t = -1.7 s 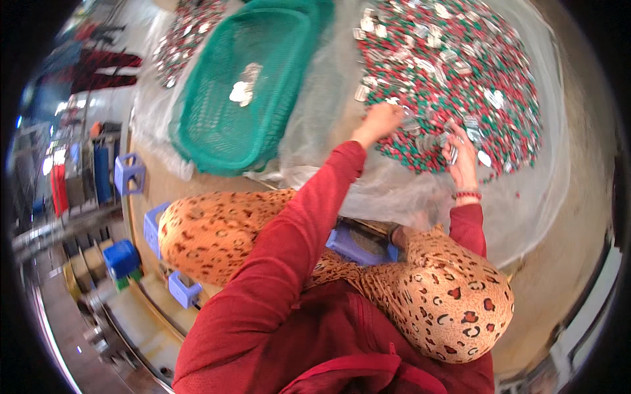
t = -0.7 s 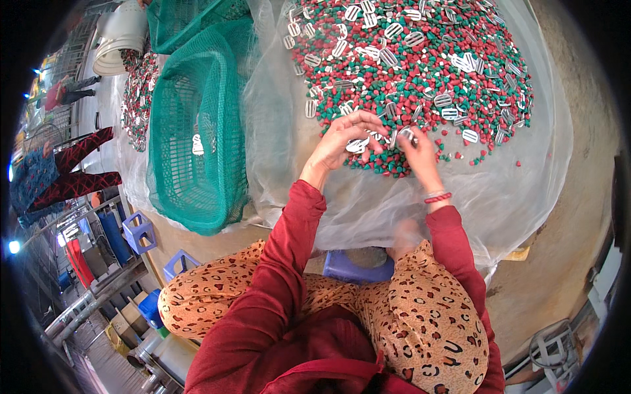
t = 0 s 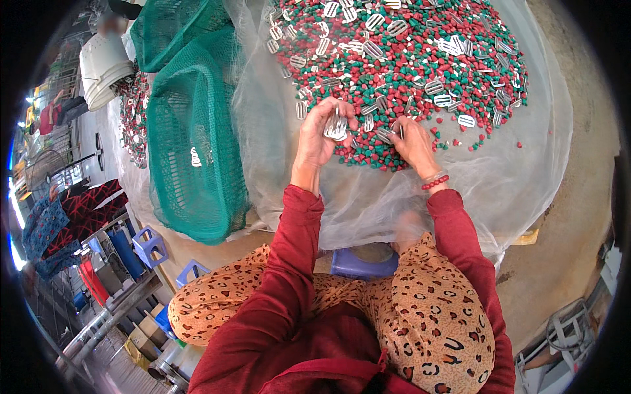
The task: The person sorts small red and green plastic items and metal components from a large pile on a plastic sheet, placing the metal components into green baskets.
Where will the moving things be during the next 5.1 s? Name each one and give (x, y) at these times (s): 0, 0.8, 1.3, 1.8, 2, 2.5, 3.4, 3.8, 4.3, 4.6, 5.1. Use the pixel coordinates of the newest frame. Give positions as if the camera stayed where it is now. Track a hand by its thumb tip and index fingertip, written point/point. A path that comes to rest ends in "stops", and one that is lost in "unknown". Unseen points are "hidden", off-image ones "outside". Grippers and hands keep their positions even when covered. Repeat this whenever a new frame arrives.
bunch of metal buckles: (336, 127) (355, 122) (383, 140) (361, 147) (344, 131) (324, 128) (279, 124) (182, 168) hidden hidden hidden
bunch of metal buckles: (400, 131) (401, 127) (462, 155) (455, 146) (417, 115) (433, 142) hidden hidden hidden hidden hidden
left hand: (329, 100)/(342, 109) (353, 110)/(364, 122) (403, 141)/(408, 130) (373, 128)/(377, 132) (336, 115)/(340, 120) (388, 108)/(375, 105) (265, 116)/(270, 101) (226, 131)/(271, 80) (358, 136)/(350, 125) (334, 104)/(337, 103) (352, 113)/(351, 115)
right hand: (393, 134)/(400, 127) (396, 127)/(404, 123) (461, 126)/(450, 127) (456, 129)/(452, 119) (406, 114)/(416, 112) (436, 133)/(430, 120) (447, 118)/(426, 116) (435, 112)/(437, 93) (404, 134)/(406, 119) (383, 101)/(377, 84) (404, 120)/(401, 115)

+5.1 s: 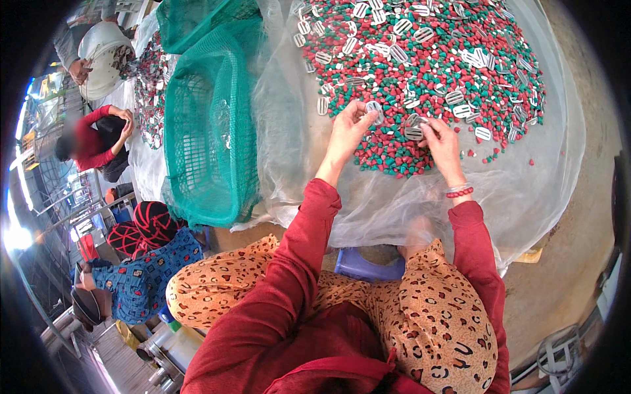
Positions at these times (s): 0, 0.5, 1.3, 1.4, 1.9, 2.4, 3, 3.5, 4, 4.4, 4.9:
bunch of metal buckles: (374, 111) (381, 113) hidden hidden hidden (355, 116) (363, 109) (368, 100) (345, 123) hidden hidden
bunch of metal buckles: (418, 126) (414, 126) (433, 122) (440, 127) (446, 136) (421, 121) hidden hidden (417, 132) (416, 133) (475, 163)
left hand: (374, 114)/(372, 115) (369, 105)/(381, 94) (380, 129)/(384, 114) (372, 123)/(383, 107) (391, 142)/(394, 131) (344, 93)/(366, 99) (370, 113)/(356, 106) (375, 102)/(377, 109) (341, 101)/(352, 121) (373, 151)/(372, 154) (360, 136)/(368, 118)
right hand: (424, 126)/(421, 121) (416, 129)/(419, 116) (428, 130)/(434, 121) (439, 129)/(442, 116) (450, 137)/(446, 122) (418, 126)/(422, 118) (408, 145)/(404, 136) (416, 143)/(415, 132) (411, 135)/(420, 113) (412, 135)/(416, 126) (482, 158)/(467, 153)

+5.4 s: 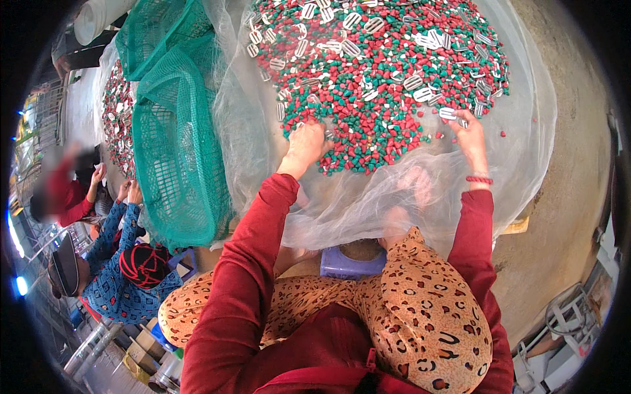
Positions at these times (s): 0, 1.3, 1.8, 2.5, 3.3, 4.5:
bunch of metal buckles: hidden hidden hidden (297, 88) (196, 149) hidden
bunch of metal buckles: (454, 116) (422, 140) (434, 133) hidden hidden hidden
left hand: (333, 143)/(321, 134) (327, 145)/(322, 135) (325, 108)/(316, 107) (256, 99)/(270, 92) (321, 173)/(313, 151) (305, 122)/(292, 103)
right hand: (452, 118)/(456, 112) (438, 123)/(415, 113) (455, 111)/(432, 112) (343, 86)/(335, 61) (402, 148)/(400, 132) (437, 106)/(447, 65)

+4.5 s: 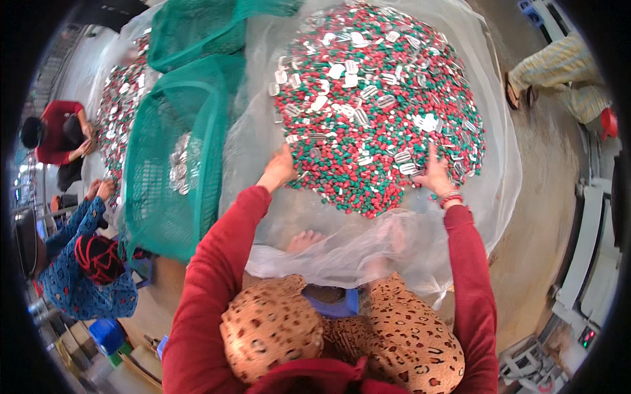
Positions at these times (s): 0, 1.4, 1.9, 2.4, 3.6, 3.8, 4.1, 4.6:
bunch of metal buckles: hidden hidden (290, 166) hidden hidden hidden hidden (325, 160)
bunch of metal buckles: hidden hidden (375, 163) hidden (373, 160) (371, 159) (369, 159) (339, 142)
left hand: (293, 173)/(285, 152) (341, 175)/(339, 161) (291, 147)/(301, 155) (307, 175)/(304, 167) (329, 153)/(327, 142) (319, 160)/(323, 155) (332, 171)/(325, 159) (327, 169)/(327, 154)
right hand: (415, 179)/(431, 144) (385, 156)/(385, 144) (371, 162)/(369, 153) (373, 155)/(368, 142) (382, 153)/(373, 144) (393, 133)/(386, 136) (365, 161)/(362, 161) (339, 149)/(340, 135)

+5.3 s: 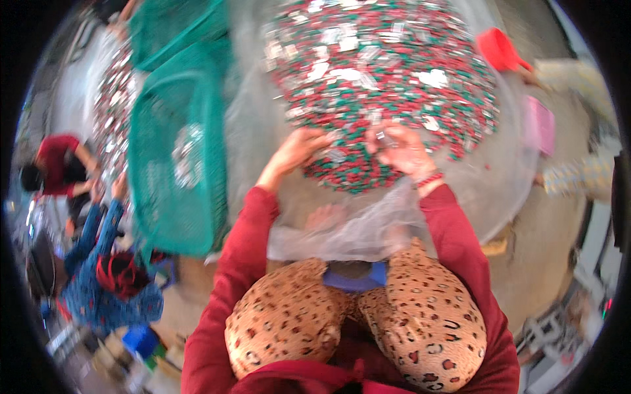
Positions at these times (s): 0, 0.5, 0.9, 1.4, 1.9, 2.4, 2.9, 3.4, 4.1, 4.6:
bunch of metal buckles: (322, 139) (318, 142) (309, 139) (330, 134) (340, 152) (176, 131) (178, 174) hidden hidden hidden
bunch of metal buckles: (385, 139) (398, 126) (368, 143) hidden hidden hidden hidden hidden hidden hidden
left hand: (329, 139)/(325, 150) (322, 139)/(318, 142) (319, 126)/(324, 121) (325, 129)/(325, 137) (318, 118)/(352, 126) (138, 129)/(147, 120) (321, 118)/(319, 72) (326, 130)/(337, 113) (312, 118)/(309, 115) (317, 127)/(312, 120)
right hand: (391, 126)/(374, 131) (384, 126)/(383, 116) (359, 147)/(355, 132) (365, 136)/(363, 128) (347, 140)/(345, 128) (393, 104)/(385, 89) (379, 99)/(366, 56) (359, 137)/(357, 122) (352, 135)/(345, 123) (356, 126)/(353, 112)

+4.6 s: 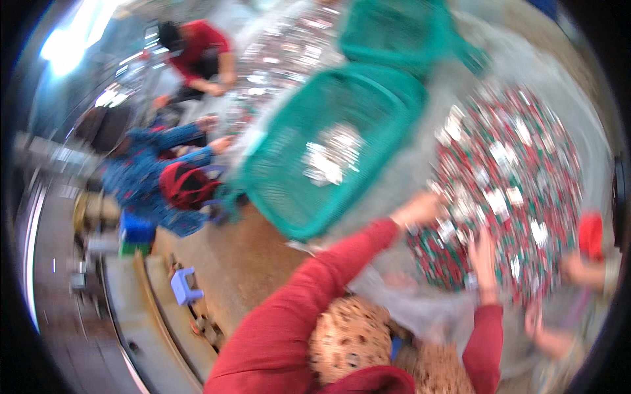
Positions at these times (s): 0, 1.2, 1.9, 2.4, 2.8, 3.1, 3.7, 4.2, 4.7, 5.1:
bunch of metal buckles: hidden hidden hidden (434, 210) (430, 209) (427, 208) (422, 206) (429, 224) (436, 244) (312, 140)
bunch of metal buckles: hidden hidden hidden hidden hidden (486, 236) (482, 259) (484, 243) hidden hidden
left hand: (445, 215)/(443, 207) (455, 227)/(450, 224) (415, 231)/(405, 222) (434, 185)/(448, 198) (466, 203)/(463, 196) (458, 213)/(450, 205) (431, 189)/(448, 188) (454, 222)/(445, 218) (442, 209)/(459, 226) (293, 115)/(314, 112)
right hand: (471, 235)/(476, 222) (477, 222)/(482, 207) (450, 242)/(458, 233) (489, 269)/(492, 266) (479, 266)/(482, 271) (484, 236)/(484, 235) (486, 254)/(488, 252) (482, 244)/(486, 240) (447, 248)/(450, 224) (481, 221)/(487, 201)

